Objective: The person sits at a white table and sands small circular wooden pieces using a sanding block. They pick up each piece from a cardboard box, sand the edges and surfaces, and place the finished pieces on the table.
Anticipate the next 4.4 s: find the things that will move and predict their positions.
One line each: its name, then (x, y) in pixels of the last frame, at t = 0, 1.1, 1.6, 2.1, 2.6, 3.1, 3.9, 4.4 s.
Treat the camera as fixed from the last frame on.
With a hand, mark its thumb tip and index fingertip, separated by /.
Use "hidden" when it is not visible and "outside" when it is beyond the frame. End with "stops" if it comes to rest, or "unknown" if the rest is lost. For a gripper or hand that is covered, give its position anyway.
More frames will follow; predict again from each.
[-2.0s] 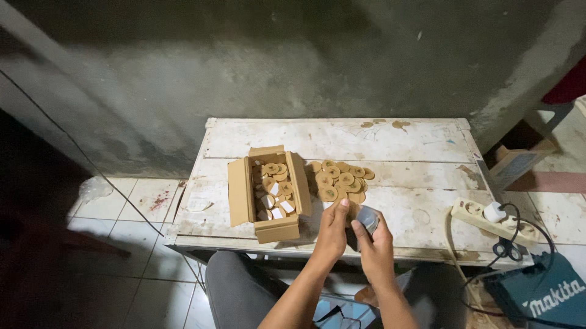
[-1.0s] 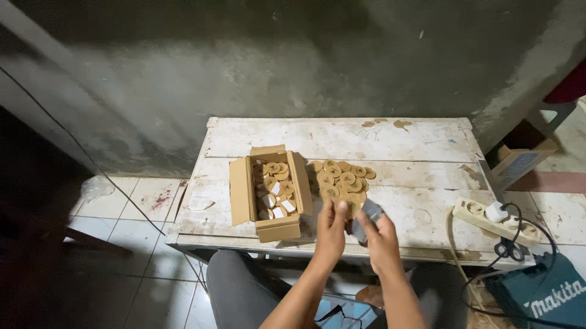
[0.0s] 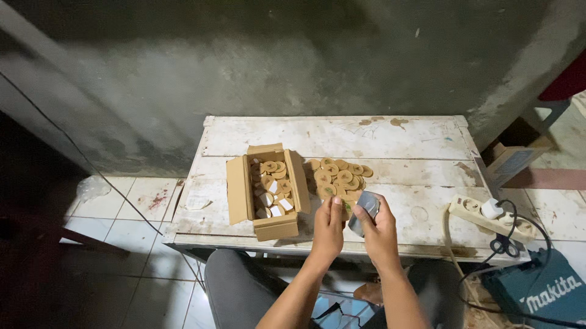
gray sanding block: (364, 210) (357, 223) (360, 225) (363, 220) (361, 234) (359, 233) (358, 221) (358, 209)
left hand: (337, 198)/(337, 215) (344, 204)/(338, 223) (342, 204)/(339, 222) (345, 206)/(340, 225) (343, 204)/(338, 222) (343, 204)/(341, 222) (343, 202)/(345, 219) (345, 206)/(348, 227)
right hand: (356, 206)/(360, 194) (348, 221)/(346, 208) (351, 224)/(351, 210) (355, 216)/(354, 203) (351, 228)/(347, 199) (350, 225)/(346, 199) (352, 214)/(348, 204) (354, 200)/(348, 204)

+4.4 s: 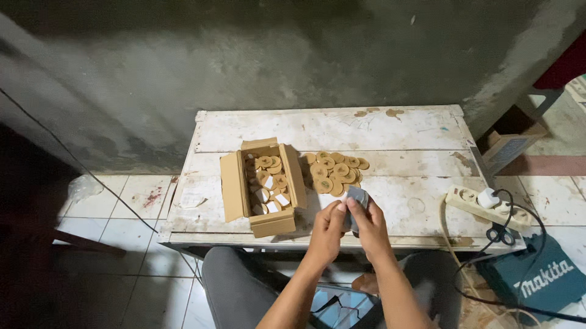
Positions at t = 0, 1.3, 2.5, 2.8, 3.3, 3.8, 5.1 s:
gray sanding block: (355, 205) (358, 212) (360, 211) (358, 213) stops
left hand: (342, 203)/(346, 223) (338, 198)/(333, 217) (343, 204)/(334, 223) (344, 205)/(337, 223) (344, 203)/(334, 223) (343, 203)/(333, 222) (342, 204)/(339, 224)
right hand: (351, 196)/(345, 200) (351, 209)/(343, 209) (355, 207)/(348, 214) (353, 210)/(346, 214) (353, 214)/(342, 215) (354, 209)/(346, 217) (354, 213)/(356, 228)

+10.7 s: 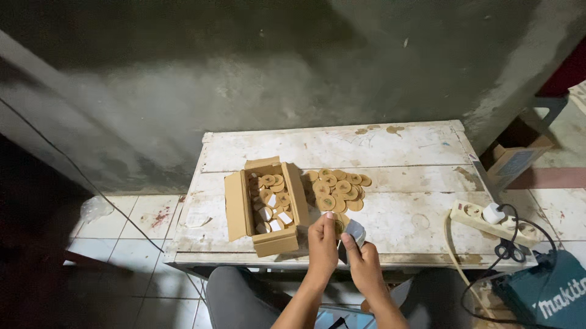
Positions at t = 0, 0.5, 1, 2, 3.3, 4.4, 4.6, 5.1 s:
gray sanding block: (353, 236) (354, 236) (353, 233) (364, 227) (360, 233) (365, 226) (366, 231) (374, 236)
round wooden disc: (341, 225) (339, 228) (338, 226) (346, 234) (345, 228) (338, 198) stops
left hand: (328, 213)/(326, 235) (328, 217)/(330, 236) (326, 216)/(322, 237) (341, 220)/(334, 239) (340, 221)/(338, 235) (294, 212)/(290, 210) (288, 215)/(284, 209) (284, 215)/(278, 217)
right hand: (344, 236)/(353, 254) (346, 237)/(349, 255) (344, 232)/(356, 256) (355, 226)/(356, 243) (349, 229)/(351, 237) (357, 217)/(355, 217) (356, 224)/(355, 223) (366, 231)/(363, 225)

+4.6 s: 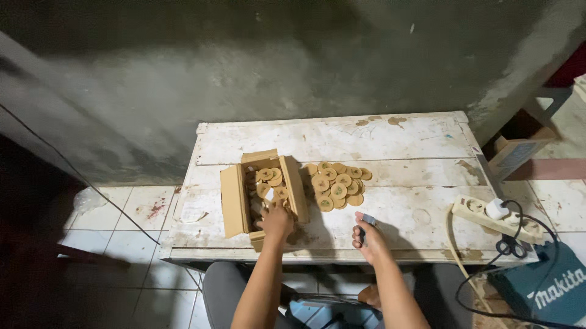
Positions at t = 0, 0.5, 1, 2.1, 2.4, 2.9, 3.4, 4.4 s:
round wooden disc: hidden hidden (279, 198) (340, 219) (339, 217) (346, 219) (343, 217) (340, 220)
left hand: (287, 209)/(282, 202) (283, 209)/(277, 211) (288, 196)/(284, 200) (341, 216)/(340, 207) (342, 218)/(341, 212) (349, 222)/(351, 225) (342, 217)/(340, 224) (331, 212)/(336, 223)
right hand: (357, 218)/(355, 217) (366, 225)/(364, 219) (352, 232)/(353, 221) (355, 222)/(357, 219) (358, 222)/(359, 220) (359, 219)/(359, 214) (360, 216)/(363, 226) (357, 221)/(361, 209)

